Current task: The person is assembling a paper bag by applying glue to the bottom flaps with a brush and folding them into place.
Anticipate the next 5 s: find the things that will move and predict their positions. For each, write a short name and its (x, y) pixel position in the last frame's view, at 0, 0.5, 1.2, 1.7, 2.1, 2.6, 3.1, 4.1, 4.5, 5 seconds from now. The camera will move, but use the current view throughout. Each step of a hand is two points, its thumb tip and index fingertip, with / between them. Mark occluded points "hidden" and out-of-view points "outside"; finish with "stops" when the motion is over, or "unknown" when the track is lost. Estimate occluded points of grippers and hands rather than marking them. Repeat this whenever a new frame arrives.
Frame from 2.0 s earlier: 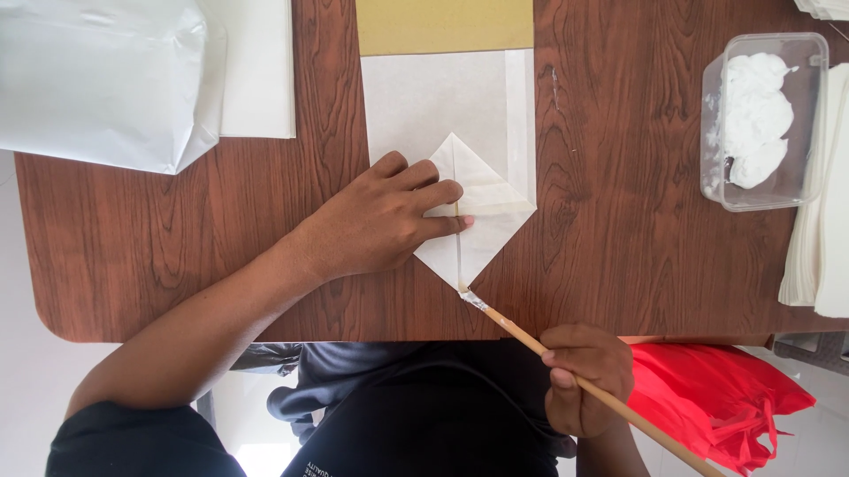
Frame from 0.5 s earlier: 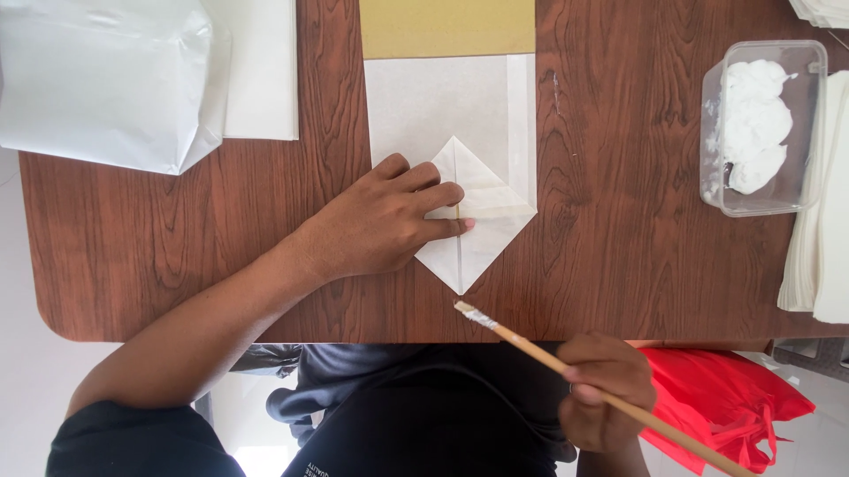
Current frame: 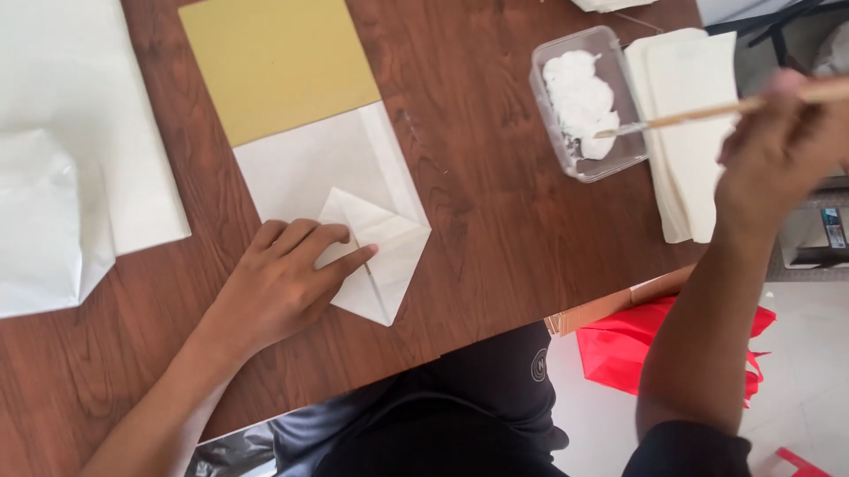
wooden glue brush: (736, 107) (638, 29) (537, 89) stops
left hand: (331, 259)/(368, 246) (287, 214)/(284, 190) (311, 248)/(304, 231) (305, 245)/(302, 228) (307, 242)/(304, 230) (304, 238)/(307, 233) (305, 239)/(308, 242) (316, 248)/(316, 254) stops
right hand: (788, 84)/(770, 99) (617, 26)/(641, 67) (528, 121)/(531, 127) (378, 236)/(370, 206) (372, 222)/(361, 205) (367, 215)/(357, 207) (371, 211)/(363, 215) (378, 219)/(373, 227) stops

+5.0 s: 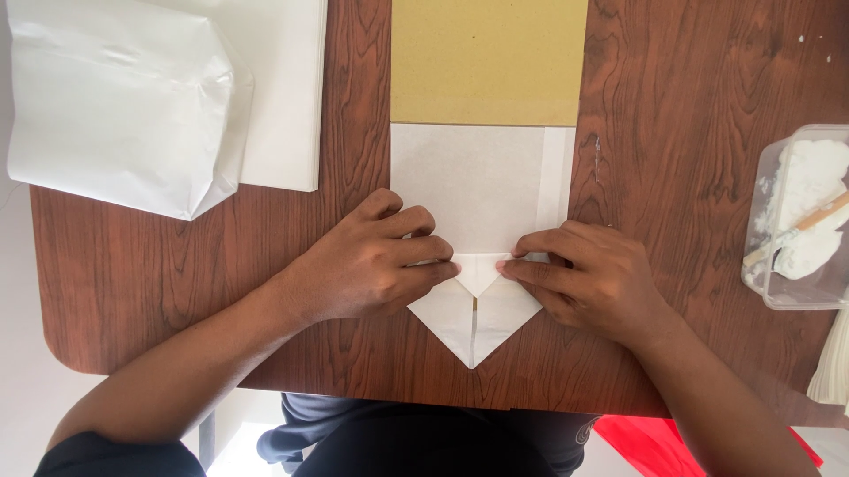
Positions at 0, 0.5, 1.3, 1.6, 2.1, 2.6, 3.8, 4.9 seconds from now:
white paper bag: (479, 225) (480, 228) (479, 230) (479, 227) (482, 228) (479, 228) (481, 242) (483, 242)
left hand: (447, 269)/(448, 274) (436, 285)/(447, 281) (448, 319)/(469, 281) (468, 334)/(467, 273) (440, 315)/(471, 272) (430, 317)/(473, 281) (427, 352)/(432, 350) (446, 343)/(441, 341)
right hand: (519, 260)/(514, 270) (511, 295)/(510, 280) (479, 349)/(480, 283) (478, 354)/(484, 284) (482, 363)/(485, 288) (487, 370)/(487, 296) (531, 341)/(522, 336) (514, 346)/(518, 344)

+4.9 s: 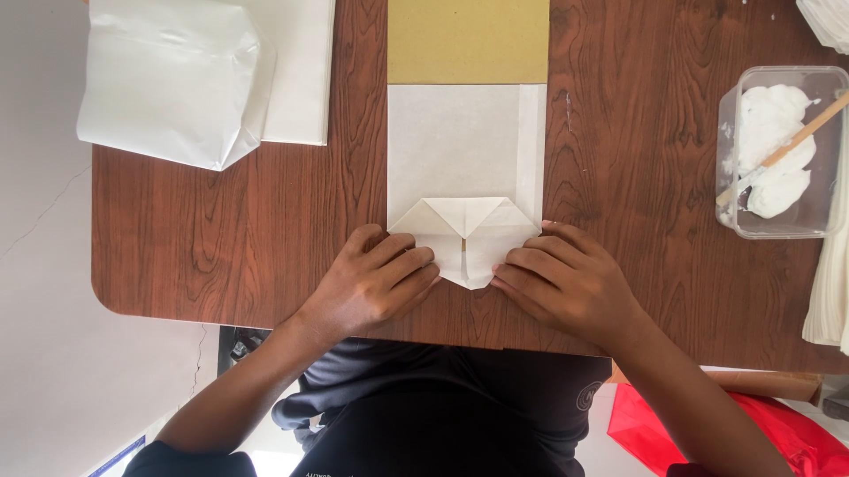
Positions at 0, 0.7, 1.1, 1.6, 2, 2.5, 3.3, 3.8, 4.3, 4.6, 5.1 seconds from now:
left hand: (435, 272)/(432, 272) (438, 281)/(442, 281) (441, 280)/(443, 277) (445, 285)/(446, 282) (455, 288)/(450, 273) (461, 307)/(470, 262) (456, 306)/(467, 266) (451, 304)/(471, 265) (446, 301)/(453, 257) (449, 304)/(454, 253) (444, 262)/(463, 248)
right hand: (498, 275)/(501, 274) (484, 298)/(483, 290) (488, 298)/(487, 285) (481, 290)/(477, 278) (478, 298)/(476, 303) (479, 305)/(467, 302) (471, 326)/(461, 309) (478, 307)/(464, 303) (479, 304)/(470, 302) (476, 285)/(472, 283) (471, 287)/(470, 286)

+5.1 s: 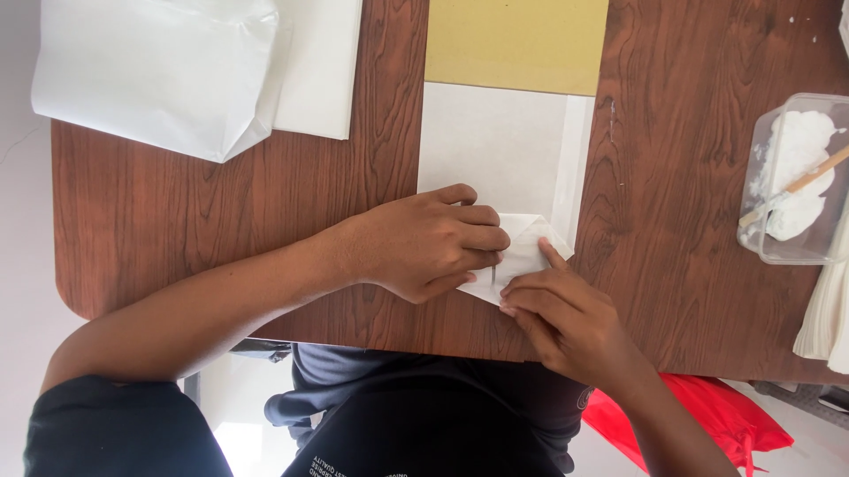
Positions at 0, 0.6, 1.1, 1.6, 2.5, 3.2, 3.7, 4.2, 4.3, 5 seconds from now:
left hand: (474, 276)/(493, 260) (491, 264)/(486, 257) (475, 271)/(462, 269) (461, 271)/(477, 273) (461, 280)/(475, 271) (460, 281)/(491, 247) (461, 280)/(482, 258) (472, 284)/(490, 264) (470, 283)/(489, 260) (486, 272)/(486, 256)
right hand: (505, 305)/(505, 305) (513, 305)/(508, 315) (513, 297)/(510, 306) (510, 283)/(508, 283) (513, 262)/(516, 264) (506, 247)/(512, 249) (505, 243)/(523, 243) (500, 242)/(533, 225) (504, 237)/(533, 226) (536, 241)/(566, 226)

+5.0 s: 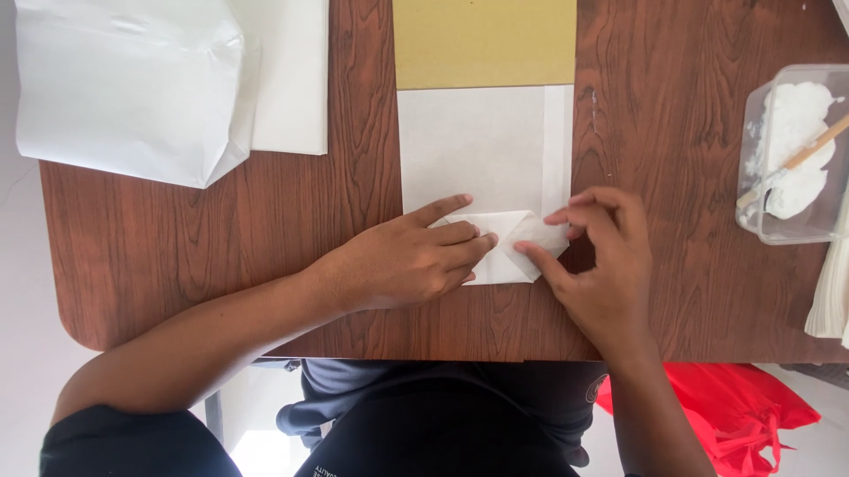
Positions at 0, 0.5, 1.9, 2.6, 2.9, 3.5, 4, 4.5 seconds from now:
left hand: (474, 276)/(474, 259) (481, 277)/(482, 259) (481, 276)/(483, 262) (480, 272)/(478, 258) (478, 274)/(478, 258) (469, 272)/(470, 208) (479, 264)/(486, 242) (470, 272)/(484, 278)
right hand: (522, 242)/(551, 225) (516, 311)/(513, 278) (540, 272)/(557, 239) (534, 275)/(552, 224) (523, 267)/(555, 222) (501, 247)/(498, 201) (510, 237)/(515, 244) (529, 270)/(520, 282)

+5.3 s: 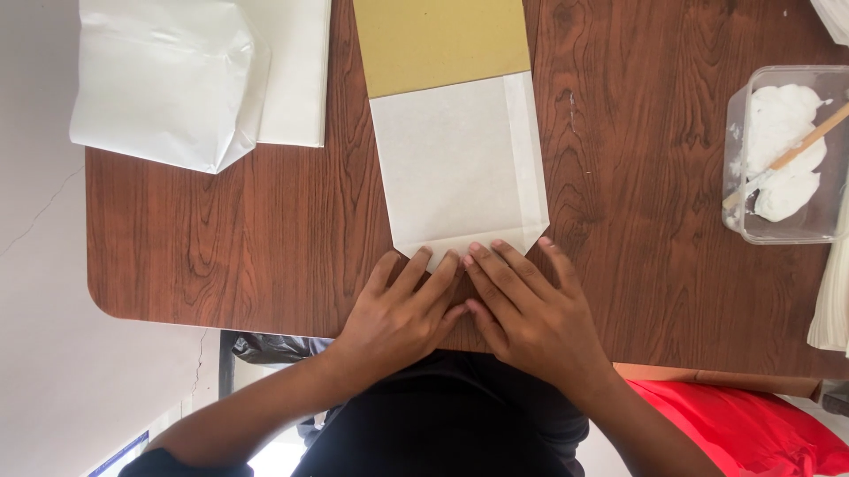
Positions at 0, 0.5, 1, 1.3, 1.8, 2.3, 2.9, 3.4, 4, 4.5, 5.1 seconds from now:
white paper bag: (460, 172) (458, 169) (452, 173) (461, 181) (488, 226) (504, 258) (510, 269) (539, 305) (846, 243) (652, 177) (645, 100)
yellow cardboard template: (442, 42) (442, 42) (442, 42) (445, 17) outside (593, 61) (648, 160) (527, 225) (483, 249) outside outside
left hand: (471, 304)/(459, 261) (474, 330)/(449, 260) (464, 316)/(444, 267) (452, 319)/(443, 279) (335, 148)/(268, 36) (488, 182)/(461, 39) (522, 139)/(511, 25) unknown
right hand: (472, 293)/(468, 255) (510, 293)/(530, 246) (509, 240)/(544, 228) (480, 268)/(542, 237) (504, 326)/(525, 284) (500, 359)/(493, 358) (504, 378)/(500, 381) (541, 399)/(540, 402) (688, 362)/(706, 332) (586, 309)/(560, 278) (657, 256)/(642, 249)

